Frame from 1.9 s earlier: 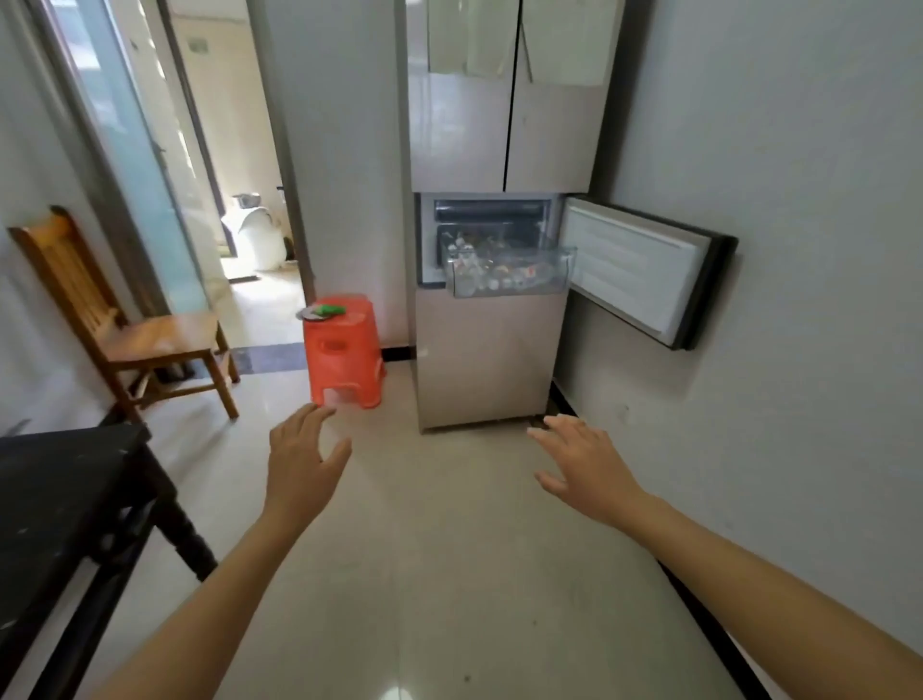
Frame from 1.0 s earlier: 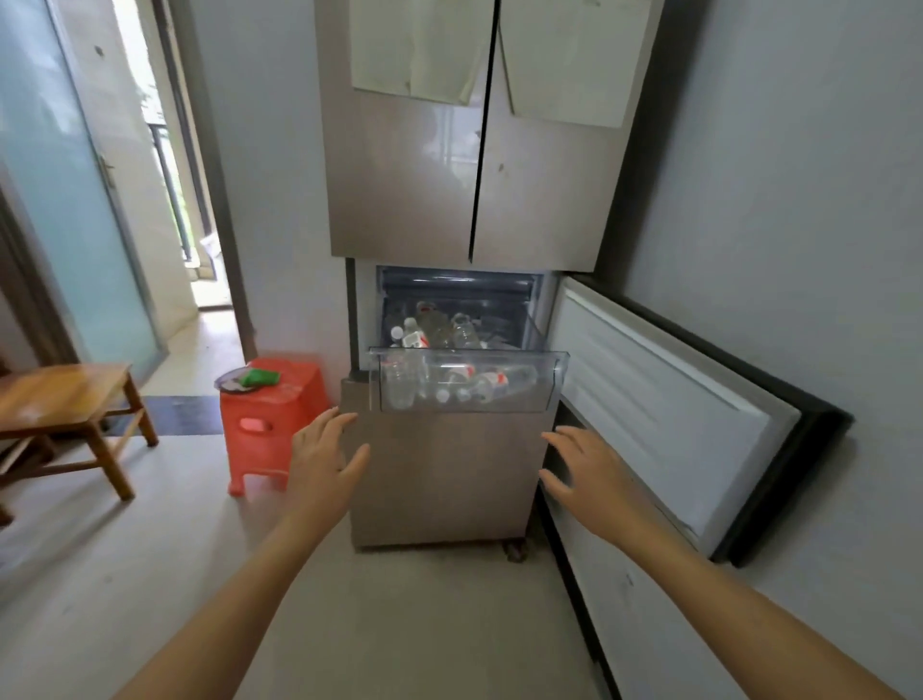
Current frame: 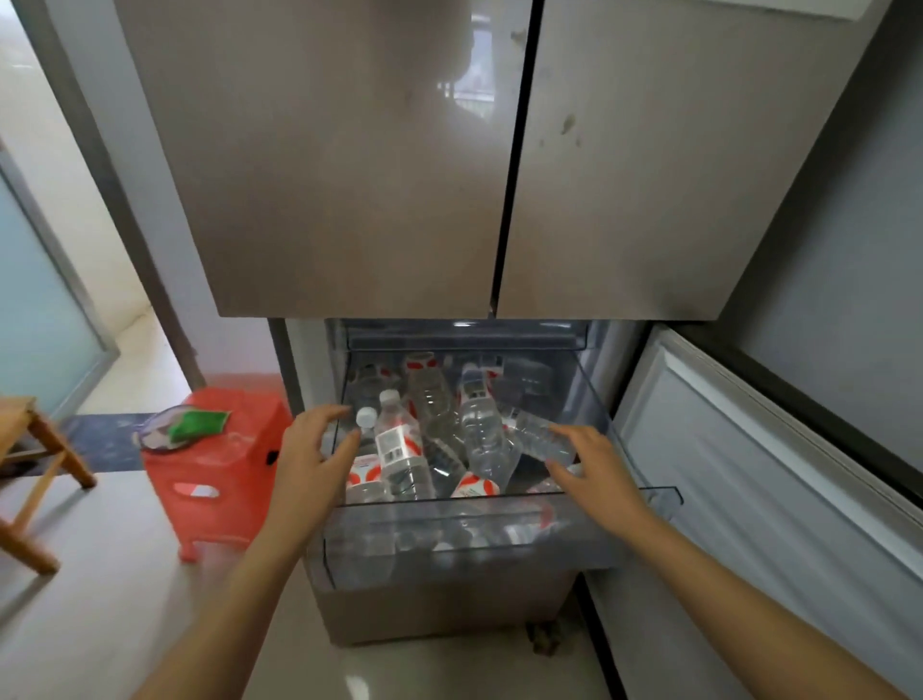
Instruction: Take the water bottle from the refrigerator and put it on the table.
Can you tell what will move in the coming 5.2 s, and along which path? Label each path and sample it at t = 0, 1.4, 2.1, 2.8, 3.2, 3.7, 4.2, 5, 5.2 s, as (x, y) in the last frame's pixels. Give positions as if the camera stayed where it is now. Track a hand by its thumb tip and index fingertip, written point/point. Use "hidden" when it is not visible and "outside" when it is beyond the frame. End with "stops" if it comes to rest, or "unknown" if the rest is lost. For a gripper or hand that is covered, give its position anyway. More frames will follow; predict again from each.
clear water bottle with red label: (402, 450) (400, 433) (421, 447) (439, 424) (439, 423) (411, 436) outside hidden hidden
clear water bottle with red label: (483, 430) (487, 419) (491, 430) (596, 399) (604, 423) (607, 420) (469, 508) hidden hidden
left hand: (354, 432)/(354, 407) (420, 428)/(376, 414) (442, 432)/(402, 405) (463, 423)/(432, 371) (462, 425)/(431, 371) (434, 435)/(370, 393) outside unknown
right hand: (545, 458)/(546, 422) (492, 447)/(483, 384) (478, 444)/(470, 398) (577, 389)/(609, 344) (584, 403)/(620, 379) (582, 408)/(600, 366) (432, 528)/(418, 408) unknown

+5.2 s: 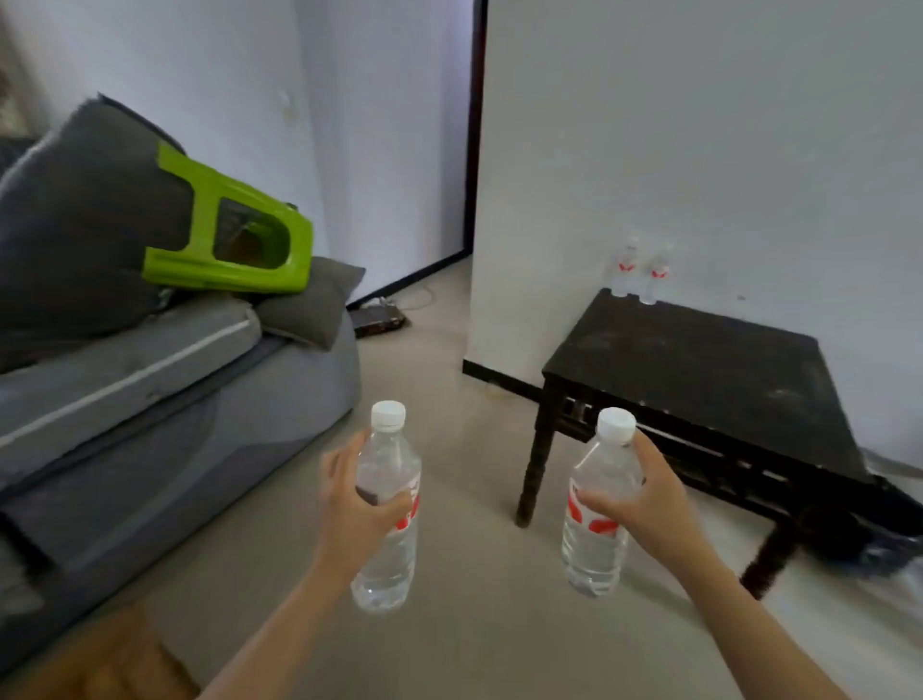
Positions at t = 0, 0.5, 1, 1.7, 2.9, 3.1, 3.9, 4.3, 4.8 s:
clear water bottle with red label: (387, 509) (334, 383) (329, 292) (399, 257) (527, 247) (561, 245) (676, 270) (699, 277) (691, 284)
clear water bottle with red label: (600, 505) (467, 354) (418, 287) (467, 256) (558, 265) (591, 266) (670, 294) (689, 295) (690, 296)
left hand: (409, 491)/(369, 428) (346, 361)/(312, 318) (339, 273)/(318, 246) (405, 244)/(394, 223) (531, 239)/(544, 233) (564, 240)/(575, 228) (683, 264)/(700, 255) (699, 274)/(723, 264) (693, 277)/(716, 273)
right hand: (572, 488)/(599, 436) (443, 343)/(458, 319) (403, 276)/(416, 255) (456, 249)/(473, 233) (556, 256)/(581, 250) (591, 258)/(613, 250) (674, 283)/(698, 284) (691, 284)/(719, 285) (691, 285)/(721, 285)

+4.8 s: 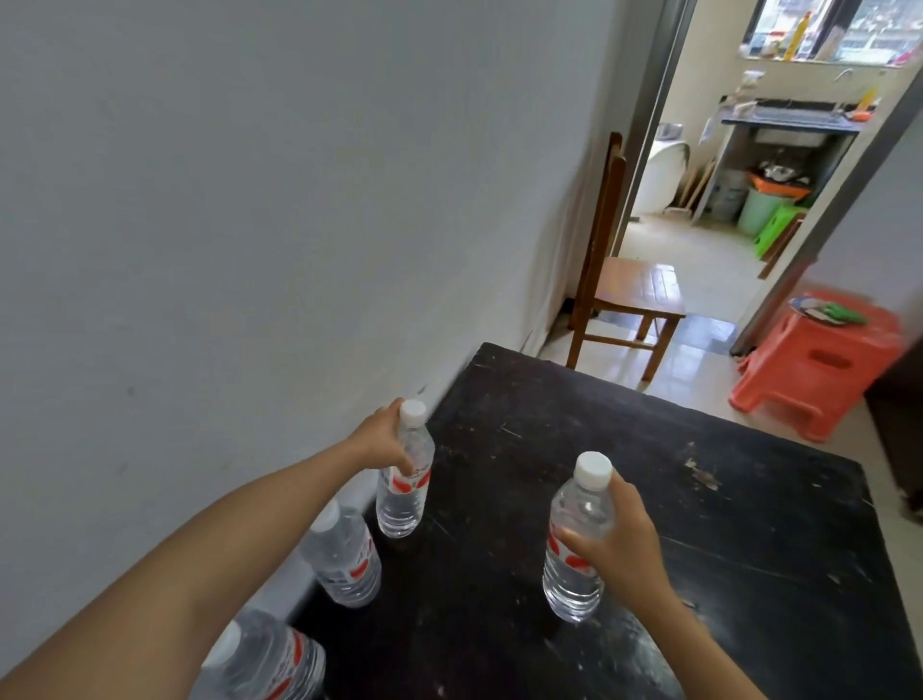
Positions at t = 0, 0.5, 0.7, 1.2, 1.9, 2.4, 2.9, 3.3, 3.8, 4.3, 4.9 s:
clear water bottle with red label: (405, 473) (389, 486) (385, 466) (380, 475) (383, 470) (382, 473) (381, 476) (381, 476) (381, 476) hidden hidden
clear water bottle with red label: (580, 540) (581, 546) (581, 551) (496, 458) (419, 414) (425, 422) (425, 422) (425, 422) (425, 422) hidden hidden
left hand: (415, 468)/(412, 413) (397, 455)/(392, 433) (385, 447)/(382, 427) (382, 447)/(386, 426) (384, 440)/(394, 423) (385, 430)/(390, 419) (517, 418)/(515, 370) (555, 536)/(556, 465) outside unknown
right hand: (551, 523)/(589, 464) (550, 528)/(592, 466) (550, 533)/(593, 467) (469, 447)/(497, 399) (393, 410)/(416, 368) (457, 449)/(495, 381) (673, 553)/(680, 485) outside/(854, 682) unknown

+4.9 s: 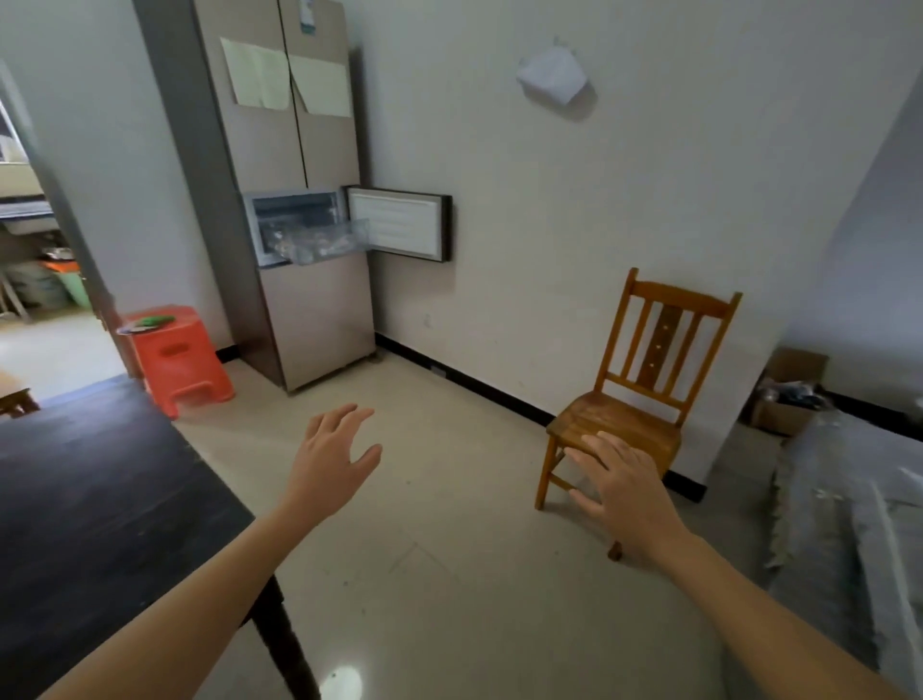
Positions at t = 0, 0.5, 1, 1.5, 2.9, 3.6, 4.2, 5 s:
left hand: (377, 443)/(368, 403) (398, 349)/(386, 329) (427, 296)/(418, 281) (392, 260)/(381, 250) (367, 229)/(357, 223) (313, 233)/(304, 231) (306, 218)/(310, 212) (294, 222)/(292, 225)
right hand: (575, 514)/(572, 468) (558, 390)/(553, 362) (552, 316)/(550, 299) (479, 268)/(472, 251) (406, 229)/(399, 222) (353, 214)/(346, 209) (328, 224)/(323, 226) (328, 248)/(313, 249)

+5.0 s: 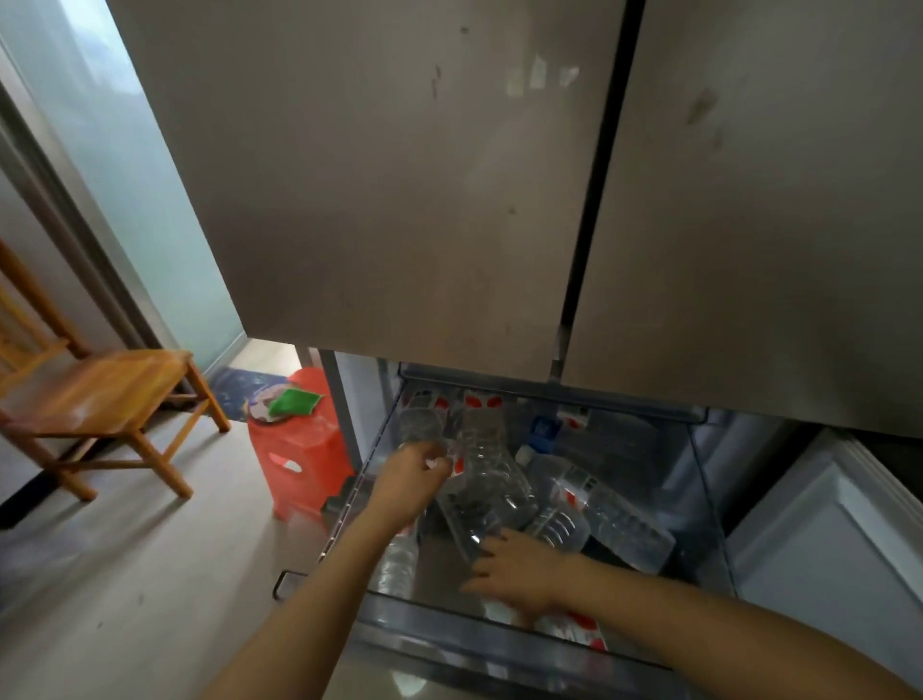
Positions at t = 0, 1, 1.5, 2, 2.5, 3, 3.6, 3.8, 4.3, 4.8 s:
clear water bottle with red label: (542, 548) (626, 522) (617, 511) (580, 512) (580, 514) (579, 518) (577, 514) (586, 525) (691, 535) outside
clear water bottle with red label: (482, 426) (479, 429) (463, 478) (458, 506) (456, 492) (477, 467) (497, 463) (505, 464) (521, 477) outside
left hand: (447, 457)/(448, 454) (509, 420)/(473, 401) (467, 493)/(474, 475) (511, 483)/(497, 417) (518, 443)/(500, 417) (502, 467)/(491, 394) (527, 452)/(505, 399) (532, 458)/(515, 402) (556, 476)/(529, 389) outside
right hand: (513, 611)/(463, 574) (643, 532)/(649, 493) (630, 518)/(650, 466) (573, 524)/(599, 464) (569, 509)/(606, 441) (568, 452)/(582, 435) (572, 458)/(590, 454) (590, 479)/(617, 473) (729, 464)/(767, 454) outside

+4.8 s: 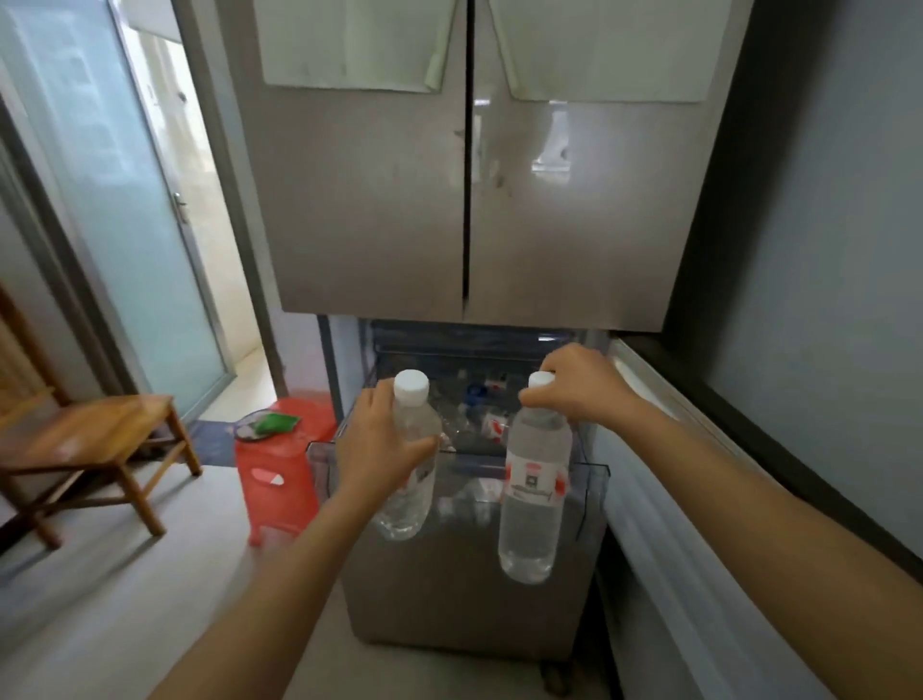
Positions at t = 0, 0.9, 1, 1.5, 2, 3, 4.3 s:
clear water bottle with red label: (535, 481) outside outside hidden hidden hidden hidden
clear water bottle with red label: (408, 459) outside outside hidden hidden hidden hidden
left hand: (438, 432)/(405, 391) outside outside unknown
right hand: (517, 396)/(537, 397) outside outside unknown

